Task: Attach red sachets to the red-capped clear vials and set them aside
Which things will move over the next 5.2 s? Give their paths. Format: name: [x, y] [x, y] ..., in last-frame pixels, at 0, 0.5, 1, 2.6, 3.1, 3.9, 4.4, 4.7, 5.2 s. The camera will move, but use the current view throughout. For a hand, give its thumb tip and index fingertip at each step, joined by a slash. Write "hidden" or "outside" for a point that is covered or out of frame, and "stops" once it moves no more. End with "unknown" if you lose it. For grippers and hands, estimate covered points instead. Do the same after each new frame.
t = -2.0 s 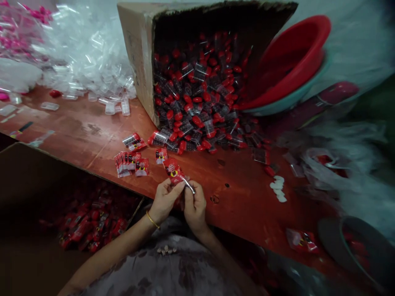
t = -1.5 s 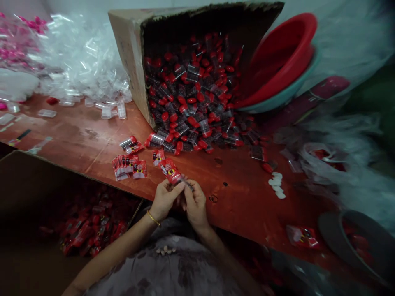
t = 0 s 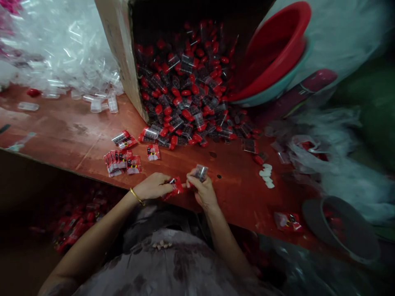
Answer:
red printed sachet: [174, 187] [171, 186] [167, 174] [163, 170] [150, 179] hidden hidden hidden hidden
red-capped clear vial: [198, 177] [187, 182] [182, 184] [173, 187] [158, 184] hidden hidden hidden hidden
red printed sachet: [154, 152] [154, 152] [154, 152] [154, 152] [154, 152] [152, 153] [158, 161] [165, 162] [169, 169]
left hand: [172, 186]/[166, 193] [169, 188]/[162, 193] [168, 170]/[167, 172] [173, 174]/[169, 174] [157, 184]/[158, 185] [150, 164]/[152, 155] [159, 169]/[163, 164] [160, 167]/[158, 160] [175, 172]/[173, 173]
right hand: [187, 177]/[192, 176] [174, 186]/[180, 184] [182, 174]/[178, 179] [173, 190]/[175, 184] [163, 184]/[164, 177] [195, 152]/[193, 146] [163, 168]/[165, 165] [171, 166]/[167, 172] [176, 170]/[173, 179]

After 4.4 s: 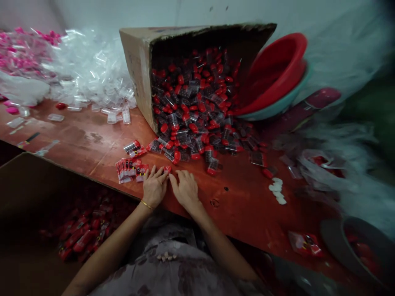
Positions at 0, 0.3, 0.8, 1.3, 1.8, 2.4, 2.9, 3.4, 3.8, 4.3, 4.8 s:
red printed sachet: [166, 170] [173, 172] [178, 178] [177, 180] [175, 180] [173, 184] [173, 186] [173, 181] [170, 179] [148, 185] hidden
red-capped clear vial: [212, 166] [212, 166] [212, 166] [215, 167] [207, 181] [188, 199] [187, 196] [185, 192] [177, 189] [154, 191] hidden
left hand: [167, 178]/[171, 173] [169, 176]/[167, 169] [183, 181]/[181, 182] [177, 175]/[175, 178] [176, 176]/[173, 178] [174, 181]/[174, 180] [175, 183]/[175, 185] [182, 189]/[178, 182] [179, 184]/[180, 183] [157, 191]/[161, 193] [94, 200]/[91, 194]
right hand: [171, 176]/[173, 175] [179, 175]/[175, 181] [184, 180]/[181, 188] [218, 169]/[208, 160] [207, 185]/[204, 181] [191, 195]/[191, 201] [190, 194]/[190, 200] [189, 190]/[185, 194] [181, 190]/[177, 193] [172, 181]/[176, 183] [202, 177]/[200, 166]

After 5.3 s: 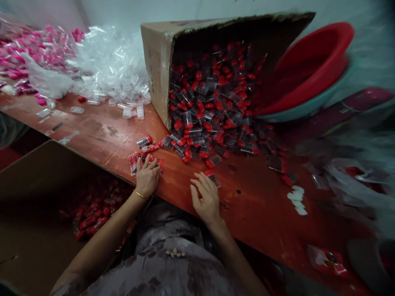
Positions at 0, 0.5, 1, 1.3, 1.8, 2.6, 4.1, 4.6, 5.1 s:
red printed sachet: [155, 165] [173, 168] [180, 170] [185, 172] [178, 158] [182, 175] [187, 182] [187, 181] [185, 176]
red-capped clear vial: [212, 178] [212, 178] [212, 178] [212, 178] [212, 178] [212, 180] [195, 202] [198, 196] [194, 193]
left hand: [161, 170]/[163, 168] [176, 171]/[178, 166] [185, 174]/[183, 173] [183, 171]/[180, 173] [189, 181]/[186, 170] [188, 171]/[184, 174] [190, 180]/[190, 182] [196, 190]/[193, 185] [195, 187]/[191, 185]
right hand: [194, 187]/[190, 181] [182, 180]/[177, 176] [189, 173]/[183, 180] [198, 170]/[192, 177] [205, 171]/[199, 178] [209, 183]/[216, 175] [196, 196]/[194, 205] [200, 193]/[194, 196] [197, 191]/[191, 196]

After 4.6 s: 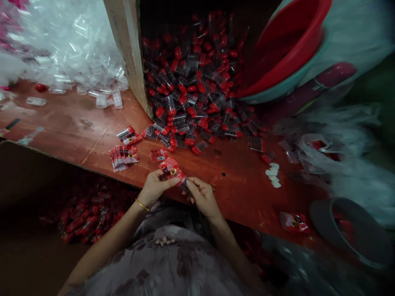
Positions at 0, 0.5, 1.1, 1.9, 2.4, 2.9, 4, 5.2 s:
red printed sachet: [159, 155] [159, 155] [159, 155] [159, 155] [158, 154] [162, 157] [172, 165] [162, 168]
red-capped clear vial: [199, 147] [199, 147] [199, 147] [199, 156] [189, 171] hidden [192, 168] [188, 176]
left hand: [181, 179]/[178, 174] [180, 176]/[177, 174] [182, 174]/[183, 181] [79, 208]/[87, 203] [162, 157]/[164, 155] [161, 160]/[166, 160] [173, 167]/[176, 164] [161, 166]/[162, 169]
right hand: [186, 181]/[181, 184] [183, 180]/[178, 185] [183, 183]/[182, 183] [195, 158]/[197, 149] [185, 175]/[184, 169] [176, 174]/[173, 170] [176, 171]/[172, 168] [193, 180]/[187, 176]

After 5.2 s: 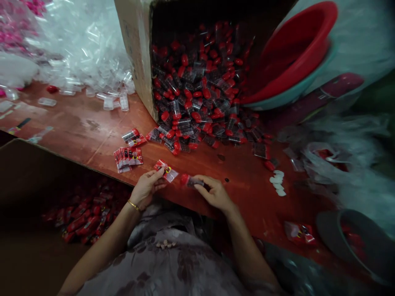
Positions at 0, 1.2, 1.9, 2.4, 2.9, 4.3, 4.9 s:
red printed sachet: [166, 171] [168, 163] [170, 168] [171, 165] stops
red-capped clear vial: [191, 180] [178, 179] [182, 185] [183, 182] [179, 176] [183, 180] [183, 179]
left hand: [165, 169]/[165, 172] [174, 169]/[177, 172] [185, 175]/[187, 175] [185, 175]/[186, 174] [180, 179]/[185, 177] [180, 167]/[181, 163] [179, 161]/[181, 162]
right hand: [196, 184]/[190, 180] [178, 183]/[175, 188] [179, 185]/[173, 186] [179, 184]/[174, 187] [181, 181]/[176, 185] [185, 179]/[180, 188] [178, 182]/[175, 188]

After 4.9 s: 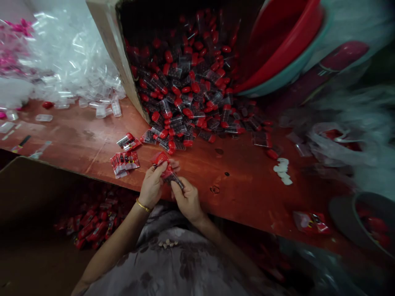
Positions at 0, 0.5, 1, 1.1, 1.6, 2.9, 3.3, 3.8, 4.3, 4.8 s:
red printed sachet: [163, 164] [163, 166] [163, 165] [162, 163] [168, 166] [180, 182] [174, 172] [172, 175] stops
red-capped clear vial: [175, 179] [176, 181] [176, 179] [174, 179] [176, 186] [193, 181] [192, 178] [192, 185] [192, 186] [188, 193]
left hand: [170, 162]/[173, 162] [168, 159]/[172, 162] [170, 164]/[172, 163] [172, 167]/[173, 165] [182, 177]/[185, 172] [184, 189]/[177, 191] [176, 172]/[176, 174] [173, 172]/[173, 173] [172, 173]/[173, 174] [175, 174]/[175, 175]
right hand: [173, 182]/[171, 189] [174, 184]/[172, 188] [175, 183]/[173, 191] [175, 183]/[173, 191] [179, 182]/[174, 189] [183, 183]/[190, 178] [185, 172]/[188, 173] [190, 183]/[189, 176] [191, 182]/[188, 179] [186, 182]/[183, 183]

